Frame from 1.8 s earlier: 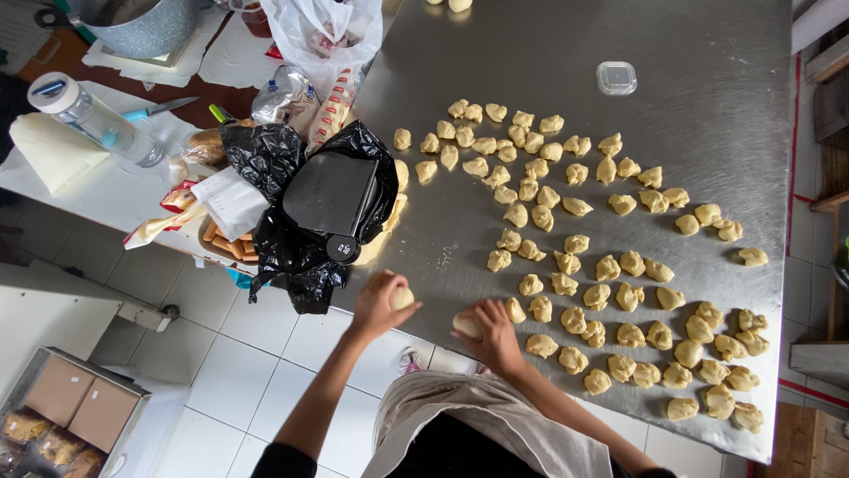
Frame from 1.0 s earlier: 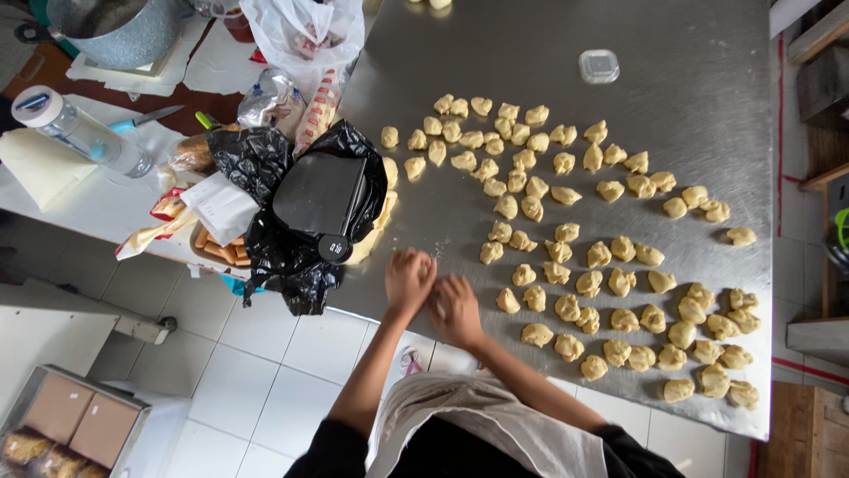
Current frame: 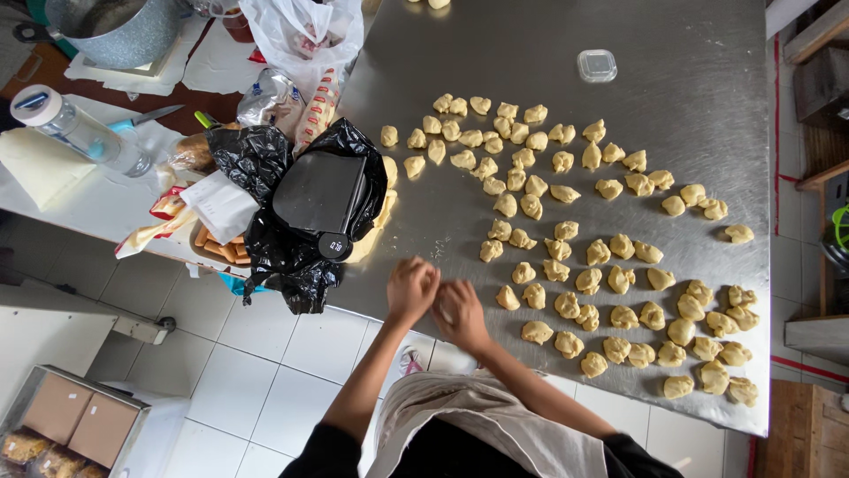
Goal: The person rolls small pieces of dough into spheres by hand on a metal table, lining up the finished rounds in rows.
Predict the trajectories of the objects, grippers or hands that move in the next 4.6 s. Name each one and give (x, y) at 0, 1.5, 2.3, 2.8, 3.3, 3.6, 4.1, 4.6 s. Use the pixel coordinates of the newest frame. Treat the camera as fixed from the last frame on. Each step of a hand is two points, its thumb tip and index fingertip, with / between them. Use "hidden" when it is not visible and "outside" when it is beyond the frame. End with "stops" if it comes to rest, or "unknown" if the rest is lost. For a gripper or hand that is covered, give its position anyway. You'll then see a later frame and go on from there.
large dough ball: (415, 281) (407, 278) (411, 274) (412, 283) (394, 274) (399, 271) (387, 283) (388, 287)
left hand: (439, 275)/(430, 277) (421, 294)/(406, 256) (429, 287)/(403, 247) (424, 299)/(414, 254) (411, 302)/(370, 246) (425, 287)/(402, 231) (403, 297)/(384, 245) (407, 293)/(381, 254)
right hand: (435, 310)/(439, 293) (435, 319)/(439, 277) (440, 314)/(449, 274) (441, 332)/(439, 298) (438, 322)/(452, 262) (429, 318)/(430, 259) (451, 330)/(455, 274) (454, 336)/(448, 283)

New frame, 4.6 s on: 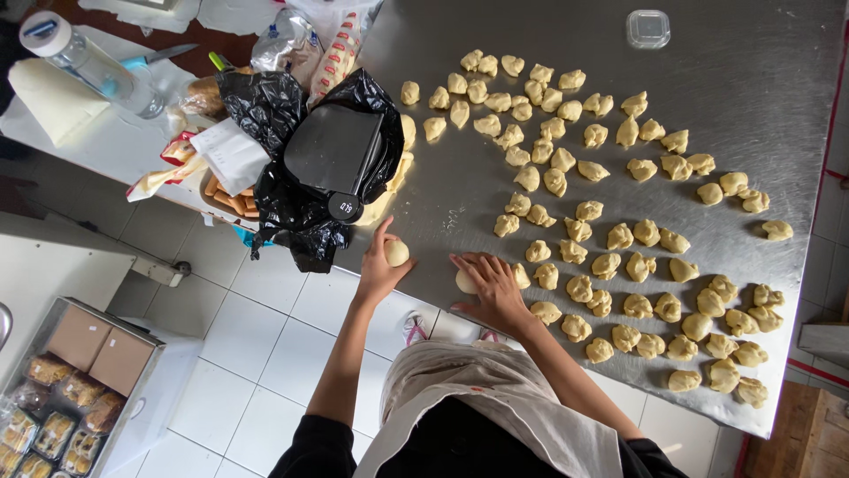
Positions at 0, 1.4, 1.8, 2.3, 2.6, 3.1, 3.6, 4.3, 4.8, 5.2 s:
large dough ball: (395, 252) outside outside outside outside stops
large dough ball: (468, 279) (606, 191) (532, 11) outside outside stops
small dough piece: (521, 276) (521, 276) (521, 276) (521, 276) (521, 276) (521, 276) (495, 289) hidden hidden hidden
left hand: (414, 261)/(391, 218) (501, 11)/outside outside outside outside (501, 212)/(497, 206) (496, 296)/(493, 283) (449, 320)/(442, 316) (435, 276)/(426, 277) (427, 258)/(421, 260)
right hand: (457, 309)/(457, 255) (597, 206)/(624, 183) (521, 13)/outside (511, 21)/outside (546, 53)/(555, 27) (597, 267)/(604, 255) (503, 333)/(503, 317) (468, 342)/(473, 339) (475, 305)/(477, 303) (477, 290)/(480, 287)

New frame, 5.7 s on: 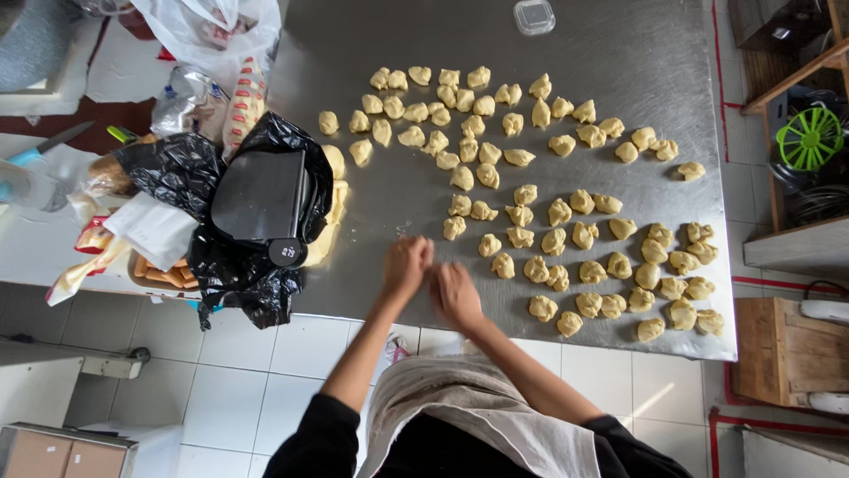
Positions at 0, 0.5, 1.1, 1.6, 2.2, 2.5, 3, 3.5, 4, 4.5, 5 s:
small dough piece: hidden hidden hidden hidden hidden hidden hidden hidden hidden (399, 269) (397, 199)
small dough piece: hidden hidden hidden hidden hidden hidden hidden hidden hidden (466, 304) (450, 257)
left hand: (426, 249)/(422, 260) (435, 267)/(423, 279) (408, 265)/(402, 271) (418, 242)/(411, 251) (420, 263)/(411, 274) (427, 245)/(418, 259) (426, 265)/(418, 279) (409, 263)/(399, 276) (410, 250)/(402, 259) (413, 277)/(390, 246) (407, 215)/(387, 187)
right hand: (433, 283)/(434, 276) (447, 308)/(444, 299) (454, 294)/(451, 281) (434, 283)/(433, 268) (456, 306)/(451, 284) (435, 294)/(431, 277) (454, 319)/(450, 298) (460, 312)/(456, 298) (454, 284)/(451, 270) (459, 313)/(456, 283) (381, 164)/(385, 151)

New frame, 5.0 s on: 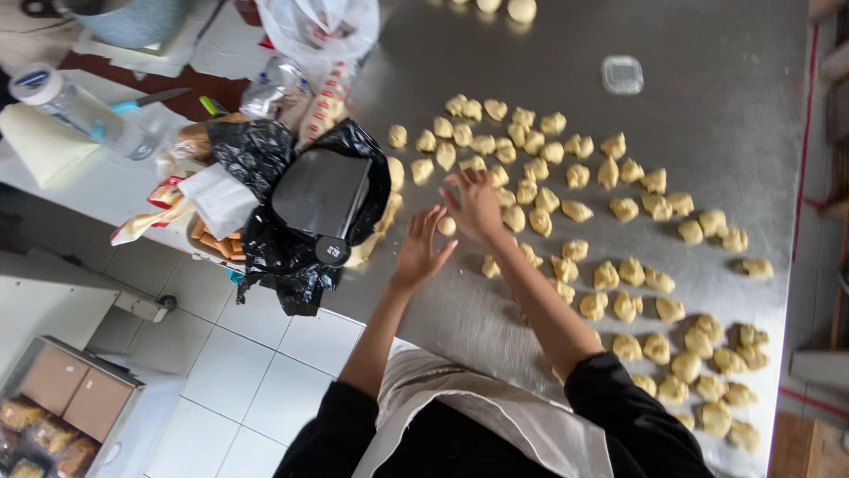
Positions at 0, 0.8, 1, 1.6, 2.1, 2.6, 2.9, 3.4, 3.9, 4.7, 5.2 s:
small dough piece: (485, 293) (479, 217) stops
small dough piece: (491, 266) (491, 266) (491, 266) (491, 266) (491, 266) (491, 266) (491, 266) (491, 266) (517, 320) hidden hidden
black digital kitchen scale: (322, 198) (319, 202) (320, 202) (345, 206) (567, 74) (610, 18) (609, 27) stops
black plastic bag: (291, 246) (291, 246) (290, 251) (300, 242) (360, 193) stops
left hand: (453, 243)/(441, 212) (397, 263)/(394, 262) (398, 265)/(395, 264) (399, 268)/(393, 264) (416, 236)/(391, 222) (406, 247)/(386, 232) (413, 244)/(399, 227) (455, 244)/(450, 222) (507, 263)/(507, 252) (435, 275)/(426, 274) (459, 269)/(448, 278)
right hand: (440, 189)/(447, 178) (350, 189)/(363, 192) (347, 192)/(360, 192) (383, 191)/(393, 187) (591, 102)/(591, 105) (635, 18)/(634, 30) (675, 19)/(637, 41) (531, 281)/(532, 261) (517, 332)/(520, 313) (473, 298)/(480, 292) (464, 302)/(470, 295)

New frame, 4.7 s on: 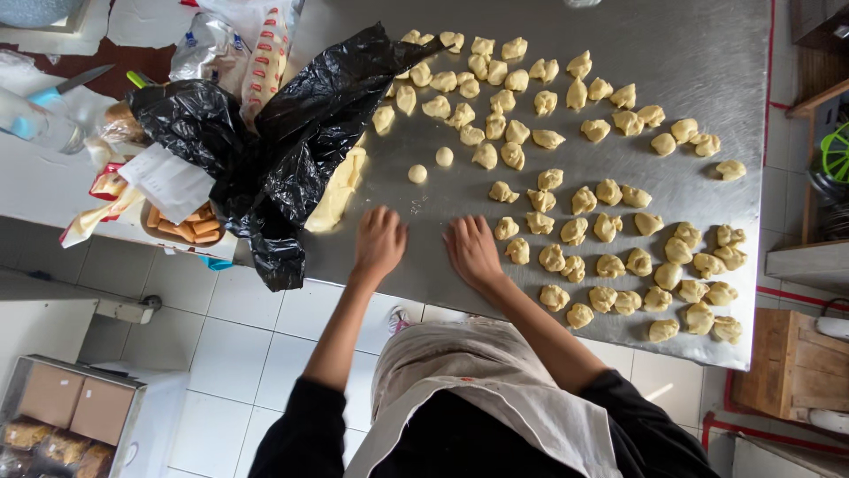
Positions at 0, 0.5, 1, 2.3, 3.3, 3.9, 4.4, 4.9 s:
small dough piece: hidden hidden hidden hidden hidden hidden (393, 252) (410, 149)
small dough piece: hidden hidden hidden hidden hidden hidden (470, 287) (461, 171)
left hand: (404, 225)/(394, 226) (429, 215)/(418, 226) (434, 233)/(419, 248) (413, 242)/(405, 258) (415, 208)/(405, 221) (419, 241)/(409, 249) (411, 256)/(376, 231) (419, 151)/(404, 132)
right hand: (447, 243)/(453, 235) (438, 248)/(443, 241) (434, 285)/(436, 273) (458, 284)/(457, 276) (452, 245)/(450, 236) (459, 277)/(459, 267) (456, 295)/(463, 266) (475, 199)/(483, 178)

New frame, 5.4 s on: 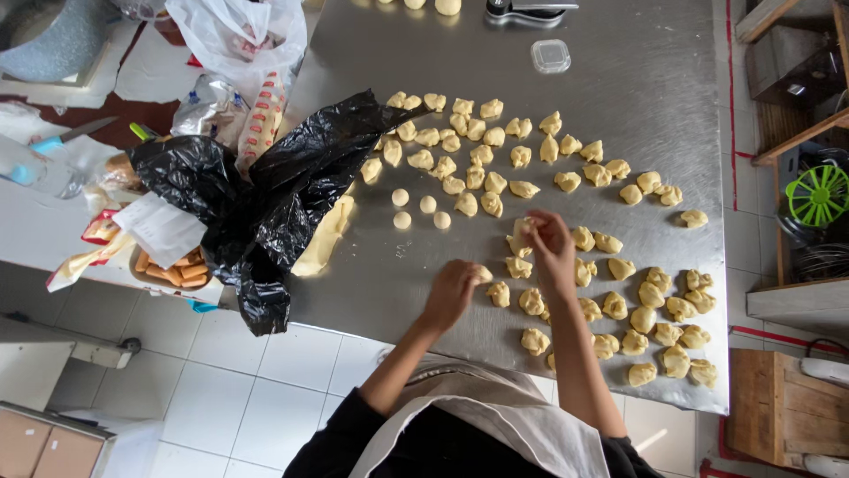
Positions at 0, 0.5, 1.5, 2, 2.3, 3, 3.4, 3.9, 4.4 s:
left hand: (475, 280)/(475, 270) (429, 283)/(428, 275) (414, 297)/(406, 304) (404, 284)/(394, 300) (428, 293)/(420, 308) (425, 257)/(415, 265) (424, 265)/(413, 272) (432, 257)/(424, 269) (429, 286)/(415, 271)
right hand: (525, 230)/(526, 215) (437, 284)/(438, 277) (459, 320)/(461, 312) (463, 311)/(464, 306) (438, 341)/(438, 332) (445, 284)/(451, 269) (452, 300)/(451, 283) (442, 299)/(443, 275) (443, 332)/(448, 301)

